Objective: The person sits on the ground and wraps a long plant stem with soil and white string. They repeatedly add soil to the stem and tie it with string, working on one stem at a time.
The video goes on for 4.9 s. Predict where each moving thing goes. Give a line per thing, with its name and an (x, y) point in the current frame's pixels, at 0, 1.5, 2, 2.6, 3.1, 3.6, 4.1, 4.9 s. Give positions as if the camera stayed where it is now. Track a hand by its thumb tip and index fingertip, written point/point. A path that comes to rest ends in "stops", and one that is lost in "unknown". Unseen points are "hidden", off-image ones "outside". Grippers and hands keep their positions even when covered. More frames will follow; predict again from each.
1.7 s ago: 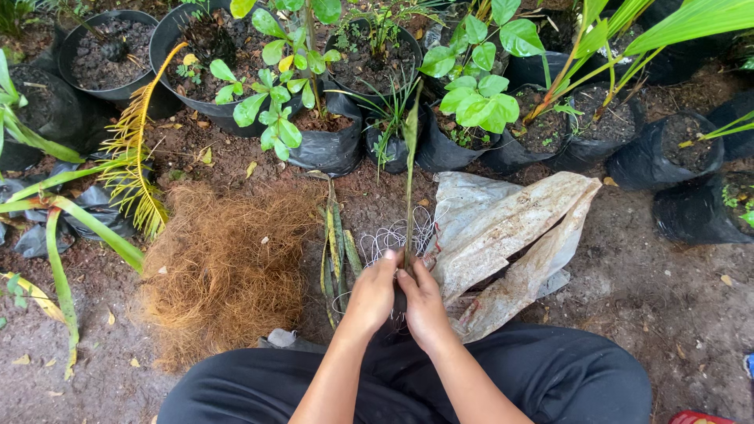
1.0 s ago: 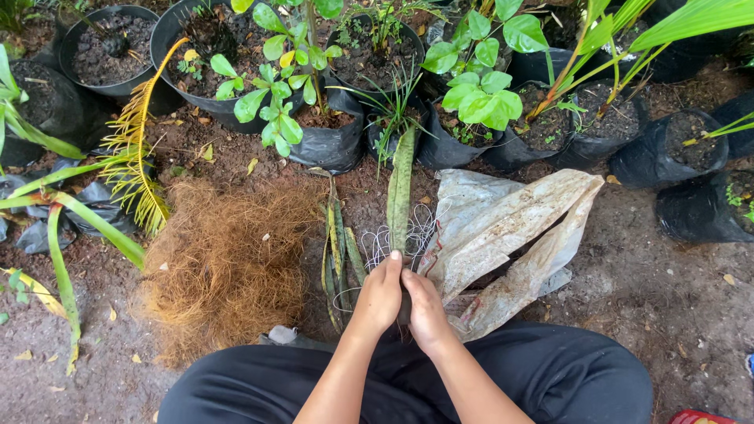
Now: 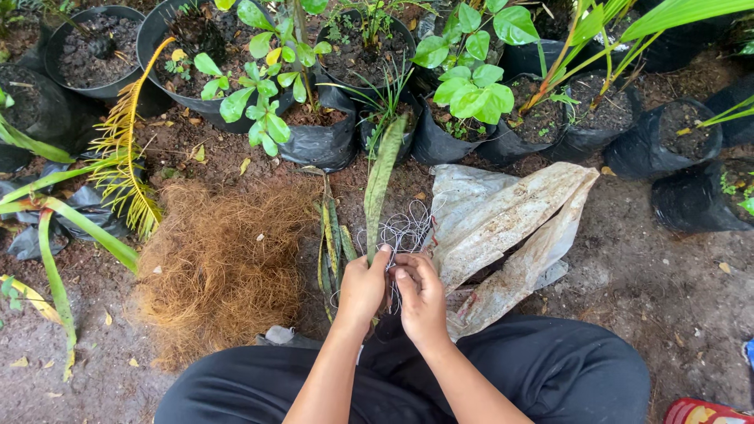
long green snake plant leaf with soil-packed base: (373, 218) (376, 217) (379, 214) (378, 212) (412, 218) (418, 222) (395, 208) (404, 202)
left hand: (385, 249)/(390, 274) (386, 255)/(389, 253) (387, 254)/(388, 263) (384, 243)/(390, 262) (367, 243)/(371, 246) (382, 246)/(395, 247) (397, 249)/(414, 275) (387, 252)/(389, 255)
right hand: (398, 270)/(396, 260) (398, 271)/(399, 257) (397, 270)/(397, 256) (397, 270)/(395, 255) (404, 265)/(400, 274) (407, 270)/(393, 282) (413, 268)/(429, 237) (390, 271)/(383, 251)

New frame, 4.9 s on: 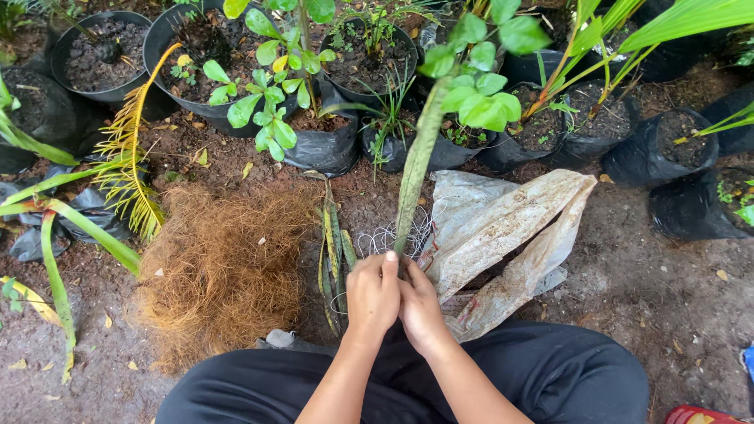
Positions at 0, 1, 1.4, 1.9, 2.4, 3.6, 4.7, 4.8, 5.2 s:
long green snake plant leaf with soil-packed base: (408, 206) (420, 225) (416, 235) (401, 232) (426, 230) (427, 237) (417, 225) stops
left hand: (391, 255)/(392, 258) (383, 255)/(396, 265) (382, 256)/(408, 254) (385, 249)/(402, 276) (373, 247)/(403, 258) (391, 251)/(409, 240) (376, 249)/(381, 240) (369, 246)/(375, 239) (384, 251)/(387, 245)
right hand: (394, 274)/(387, 254) (404, 276)/(400, 290) (408, 278)/(398, 267) (399, 277)/(415, 252) (389, 280)/(389, 264) (398, 289)/(403, 254) (406, 272)/(397, 273) (406, 268)/(404, 291) (404, 273)/(391, 282)

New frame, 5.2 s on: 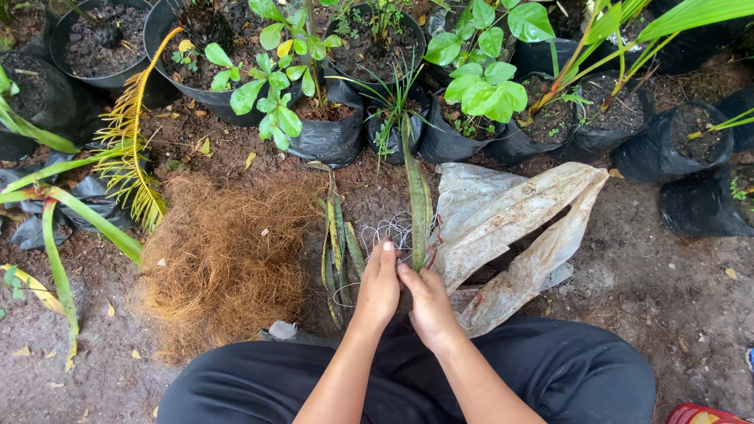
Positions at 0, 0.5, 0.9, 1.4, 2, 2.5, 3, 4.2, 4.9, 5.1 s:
long green snake plant leaf with soil-packed base: (419, 221) (399, 219) (393, 221) (407, 217) (392, 214) (394, 217) (385, 227) (365, 211) (400, 227) (409, 227)
left hand: (385, 245)/(388, 239) (409, 254)/(416, 272) (401, 247)/(398, 278) (401, 252)/(417, 245) (390, 256)/(395, 261) (388, 252)/(396, 246) (366, 235)/(384, 232) (387, 249)/(394, 271) (369, 242)/(381, 246) (377, 246)/(387, 253)
right hand: (406, 268)/(392, 276) (420, 268)/(446, 236) (431, 265)/(422, 256) (440, 259)/(436, 248) (420, 265)/(416, 257) (401, 270)/(401, 251) (403, 270)/(392, 284) (393, 274)/(394, 252) (390, 278)/(384, 291) (396, 277)/(395, 295)

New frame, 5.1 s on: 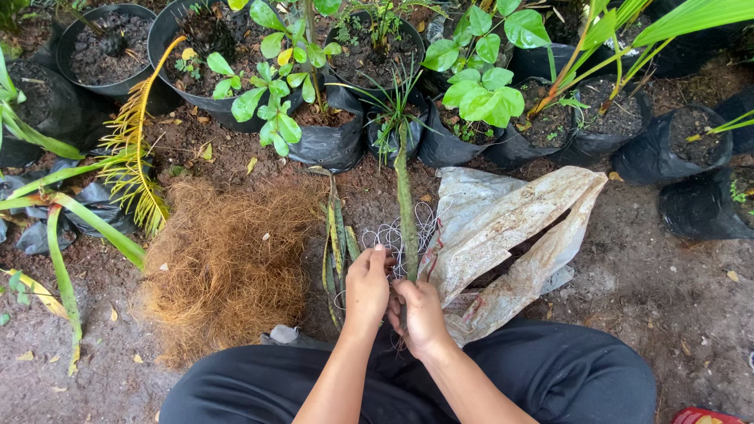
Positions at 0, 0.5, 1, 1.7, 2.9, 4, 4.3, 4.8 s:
long green snake plant leaf with soil-packed base: (409, 230) (406, 226) (393, 220) (421, 224) (426, 204) (422, 207) (400, 211) (397, 212)
clump of dark soil: hidden hidden hidden hidden (440, 272) (425, 265) (423, 256) (418, 260)
left hand: (377, 248)/(388, 255) (391, 254)/(423, 269) (389, 253)/(403, 268) (429, 275)/(430, 274) (423, 262)/(432, 251) (421, 264)/(421, 255) (420, 260)/(406, 251) (410, 262)/(409, 252)
right hand: (397, 279)/(395, 297) (409, 280)/(429, 253) (465, 277)/(457, 272) (487, 249)/(512, 242) (436, 265)/(447, 238) (436, 253)/(425, 255) (429, 256)/(433, 257) (434, 255)/(429, 261)

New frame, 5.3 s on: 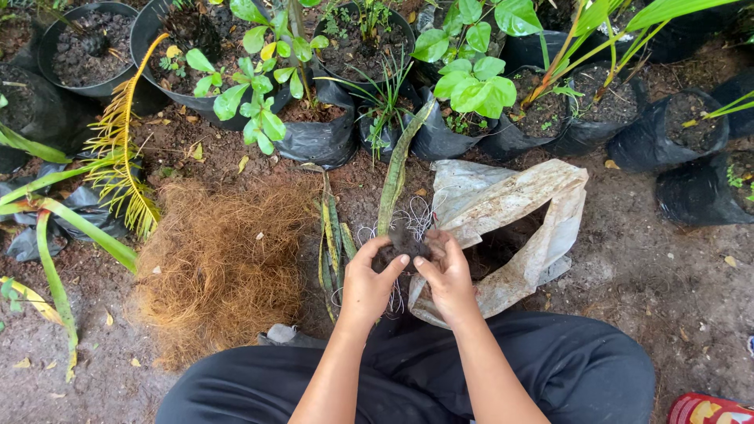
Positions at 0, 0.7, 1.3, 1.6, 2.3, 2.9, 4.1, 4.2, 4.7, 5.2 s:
long green snake plant leaf with soil-packed base: (388, 203) (392, 202) (395, 202) (395, 203) (407, 207) (408, 213) (413, 221) (413, 221) (401, 225) (391, 224)
clump of dark soil: (410, 247) (414, 254) (411, 263) (411, 258) (412, 260) (416, 256) (415, 259) (416, 260) (416, 267) (424, 255)
left hand: (407, 255)/(398, 235) (406, 260)/(394, 245) (396, 247)/(395, 247) (401, 248)/(401, 248) (414, 261)/(407, 248) (422, 281)/(407, 263) (408, 259)/(406, 266) (404, 256)/(409, 264) (395, 249)/(402, 263) (364, 232)/(378, 220)
right hand: (419, 257)/(424, 233) (424, 251)/(427, 238) (401, 271)/(406, 255) (407, 266)/(407, 240) (420, 263)/(413, 249) (428, 250)/(417, 242) (410, 260)/(408, 256) (411, 261)/(406, 255) (408, 264)/(410, 254) (431, 254)/(433, 245)

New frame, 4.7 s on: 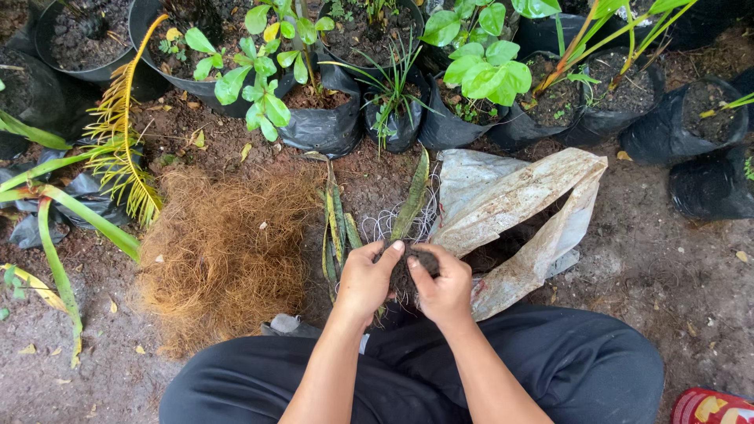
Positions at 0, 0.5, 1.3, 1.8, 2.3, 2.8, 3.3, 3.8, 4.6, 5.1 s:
long green snake plant leaf with soil-packed base: (405, 219) (395, 218) (395, 220) (400, 221) (401, 225) (397, 225) (411, 229) (400, 230) (371, 226) (410, 219)
clump of dark soil: (421, 261) (429, 249) (411, 254) (406, 255) (412, 256) (406, 257) (409, 272) (407, 280) (394, 262) (416, 259)
left hand: (400, 244)/(406, 257) (367, 226)/(382, 214) (393, 244)/(388, 224) (375, 238)/(377, 222) (398, 258)/(389, 226) (380, 242)/(411, 253) (386, 259)/(402, 250) (400, 247)/(418, 254) (380, 243)/(386, 248) (362, 240)/(386, 222)
right hand: (412, 259)/(414, 249) (435, 249)/(437, 239) (400, 266)/(417, 227) (392, 264)/(390, 247) (408, 262)/(402, 252) (408, 268)/(424, 236) (427, 249)/(411, 233) (414, 261)/(417, 229) (397, 260)/(399, 236) (395, 257)/(405, 236)

